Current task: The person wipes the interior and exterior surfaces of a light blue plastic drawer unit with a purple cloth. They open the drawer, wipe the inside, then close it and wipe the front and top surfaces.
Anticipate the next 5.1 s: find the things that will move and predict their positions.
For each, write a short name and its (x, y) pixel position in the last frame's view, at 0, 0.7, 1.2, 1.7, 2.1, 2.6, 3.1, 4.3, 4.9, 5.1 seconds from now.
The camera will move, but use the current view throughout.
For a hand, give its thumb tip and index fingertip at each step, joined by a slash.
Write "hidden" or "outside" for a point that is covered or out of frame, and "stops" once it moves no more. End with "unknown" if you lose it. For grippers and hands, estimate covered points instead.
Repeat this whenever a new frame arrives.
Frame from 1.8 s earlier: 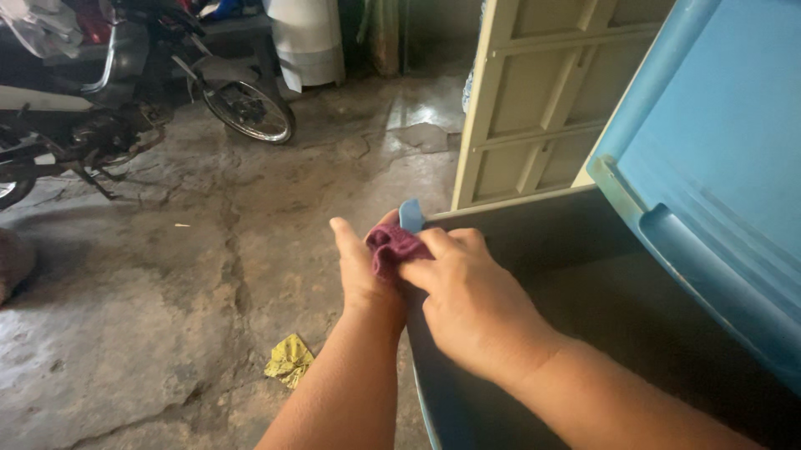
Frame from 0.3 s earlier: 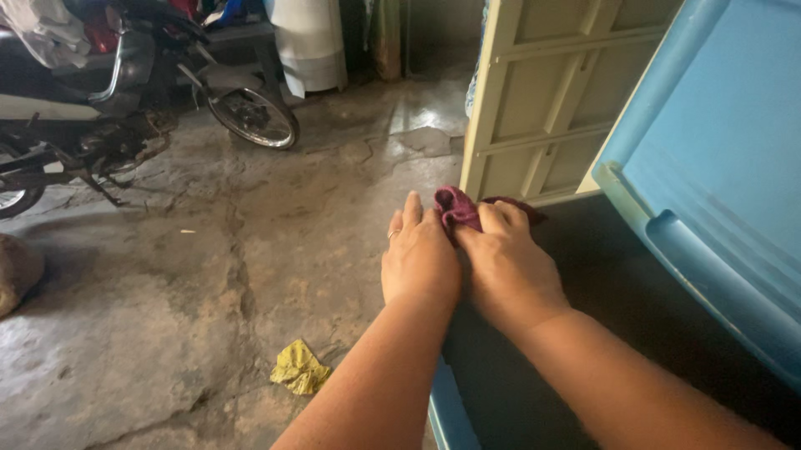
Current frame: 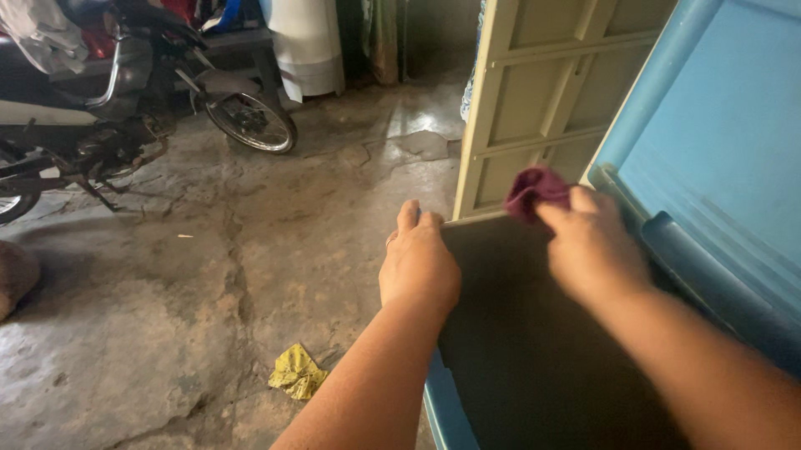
purple cloth: (536, 194) (459, 199) (393, 287) (450, 261) (504, 220) (466, 255) (470, 206) (428, 223) (511, 205) (466, 208)
left hand: (434, 254)/(440, 224) (434, 247)/(401, 228) (342, 259)/(400, 243) (362, 259)/(419, 243) (500, 251)/(459, 226) (448, 237)/(411, 231) (382, 203)/(441, 222) (417, 277)/(380, 226) (418, 280)/(384, 229) (417, 246)/(395, 228)
right hand: (559, 240)/(533, 209) (474, 236)/(455, 203) (429, 339)/(406, 307) (442, 202)/(427, 200) (524, 159)/(485, 168) (536, 144)/(513, 189) (461, 239)/(476, 182) (444, 236)/(438, 204) (535, 210)/(518, 189) (471, 217)/(466, 191)

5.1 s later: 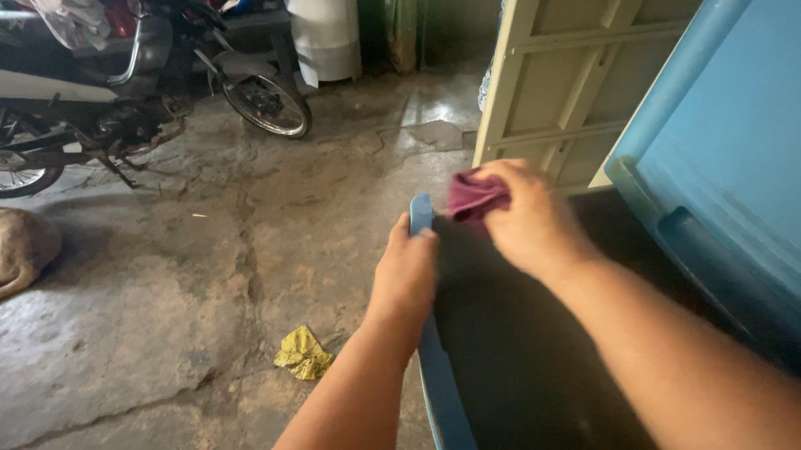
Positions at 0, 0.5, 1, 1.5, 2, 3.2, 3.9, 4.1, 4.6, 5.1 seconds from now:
purple cloth: (476, 196) (411, 336) (391, 316) (417, 224) (484, 211) (427, 230) (429, 233) (453, 268) (399, 253) (422, 215)
left hand: (426, 232)/(405, 216) (319, 249)/(407, 225) (319, 251)/(403, 228) (380, 228)/(426, 241) (437, 273)/(404, 229) (401, 252)/(423, 224) (411, 269)/(429, 243) (406, 241)/(435, 242) (357, 242)/(413, 231) (392, 221)/(420, 235)
right hand: (480, 206)/(476, 179) (443, 366)/(421, 350) (417, 343)/(400, 322) (446, 231)/(421, 219) (505, 227)/(495, 211) (419, 251)/(420, 219) (427, 251)/(431, 219) (448, 280)/(438, 248) (420, 270)/(408, 251) (439, 229)/(422, 217)

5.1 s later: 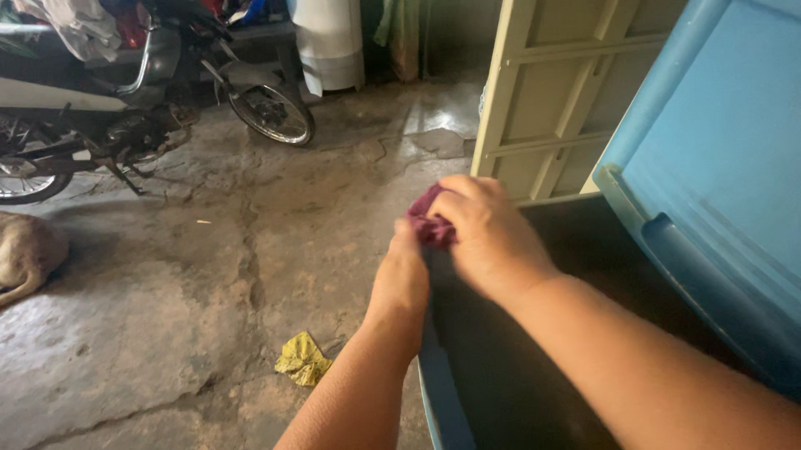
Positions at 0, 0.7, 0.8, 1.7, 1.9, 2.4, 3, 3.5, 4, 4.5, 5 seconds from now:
purple cloth: (431, 217) (447, 225) (445, 224) (445, 225) (481, 224) (435, 229) (538, 210) (413, 213) (408, 228) (533, 199) (444, 240)
left hand: (400, 222)/(427, 238) (441, 259)/(418, 246) (441, 259)/(420, 245) (441, 252)/(424, 239) (438, 260)/(419, 233) (450, 248)/(426, 240) (438, 262)/(420, 232) (450, 262)/(424, 244) (445, 264)/(446, 242) (419, 226)/(412, 217) (406, 221)/(406, 216)
right hand: (447, 231)/(431, 219) (468, 238)/(458, 221) (460, 241)/(451, 227) (465, 245)/(454, 229) (511, 243)/(493, 224) (460, 238)/(445, 226) (549, 228)/(542, 207) (419, 234)/(413, 205) (426, 240)/(417, 228) (534, 210)/(531, 190) (450, 266)/(444, 242)

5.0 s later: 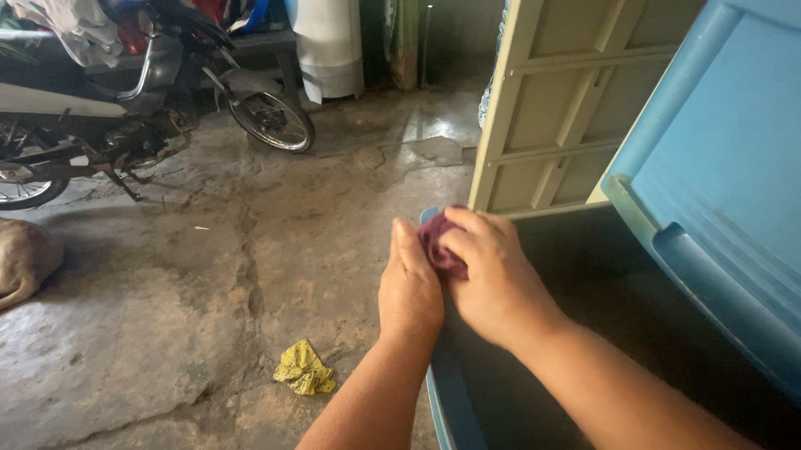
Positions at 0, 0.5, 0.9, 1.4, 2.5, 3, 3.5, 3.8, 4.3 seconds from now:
purple cloth: (442, 244) (419, 246) (412, 253) (426, 261) (522, 201) (439, 314) (415, 292) (424, 217) (546, 207)
left hand: (403, 225)/(403, 220) (383, 230)/(419, 248) (368, 239)/(405, 231) (360, 229)/(411, 224) (396, 213)/(424, 214) (356, 235)/(432, 218) (351, 246)/(423, 229) (377, 236)/(436, 227) (468, 243)/(435, 195)
right hand: (449, 270)/(442, 245) (432, 260)/(418, 232) (437, 276)/(422, 253) (443, 293)/(432, 265) (523, 215)/(524, 198) (467, 344)/(451, 329) (428, 322)/(411, 285) (434, 239)/(422, 210) (564, 235)/(539, 207)

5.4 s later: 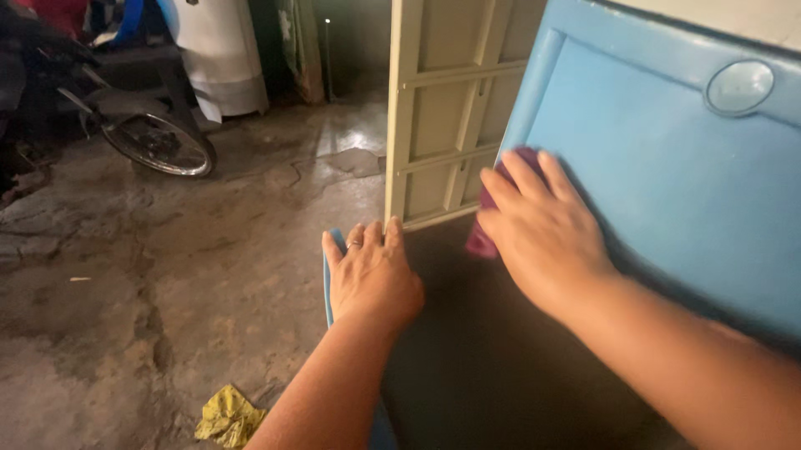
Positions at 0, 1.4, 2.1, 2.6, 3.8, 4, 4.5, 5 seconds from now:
purple cloth: (503, 200) (405, 231) (308, 345) (313, 264) (429, 216) (379, 237) (440, 223) (414, 227)
light blue plastic drawer: (507, 344) (478, 337) (484, 333) (468, 325) (472, 329) (477, 327) (469, 346) (463, 350)
left hand: (404, 272)/(391, 219) (315, 246)/(321, 245) (309, 261)/(343, 264) (261, 265)/(323, 262) (340, 286)/(314, 239) (342, 283)/(315, 238) (359, 307)/(320, 278) (366, 289)/(347, 272)
right hand: (501, 230)/(497, 228) (413, 254)/(393, 216) (347, 386)/(314, 365) (338, 298)/(314, 282) (443, 239)/(420, 210) (403, 256)/(375, 231) (455, 245)/(430, 215) (427, 251)/(403, 223)

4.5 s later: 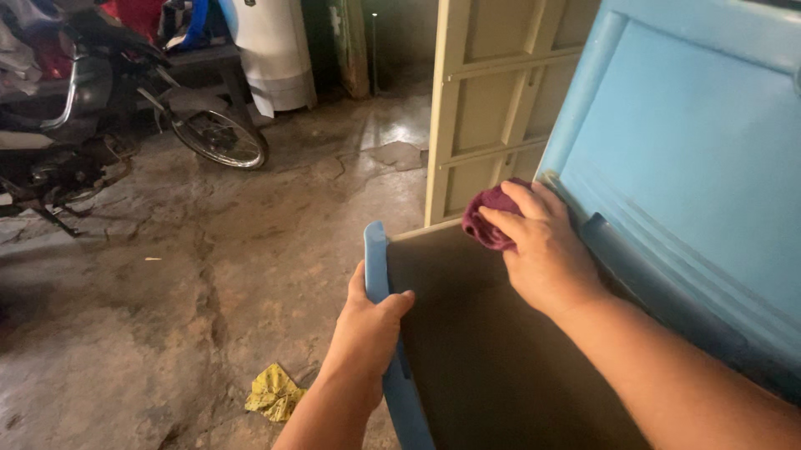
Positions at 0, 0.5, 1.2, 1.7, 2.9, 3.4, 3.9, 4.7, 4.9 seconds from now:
purple cloth: (493, 216) (466, 219) (555, 274) outside outside (695, 376) (570, 256) (563, 321) (491, 273)
light blue plastic drawer: (519, 344) (516, 349) (555, 352) (585, 331) (592, 334) (576, 325) stops
left hand: (407, 295)/(370, 264) (415, 278)/(396, 260) (411, 259)/(453, 261) (454, 244)/(488, 249) (536, 213)/(540, 231) (538, 211)/(541, 230) (489, 226)/(503, 251) (542, 266)/(572, 273) (477, 244)/(485, 239)
right hand: (507, 240)/(483, 208) (478, 244)/(455, 215) (552, 275)/(541, 231) outside/(772, 299) outside (704, 439)/(649, 358) (567, 298)/(564, 295) (643, 328)/(593, 308) (725, 374)/(675, 367)

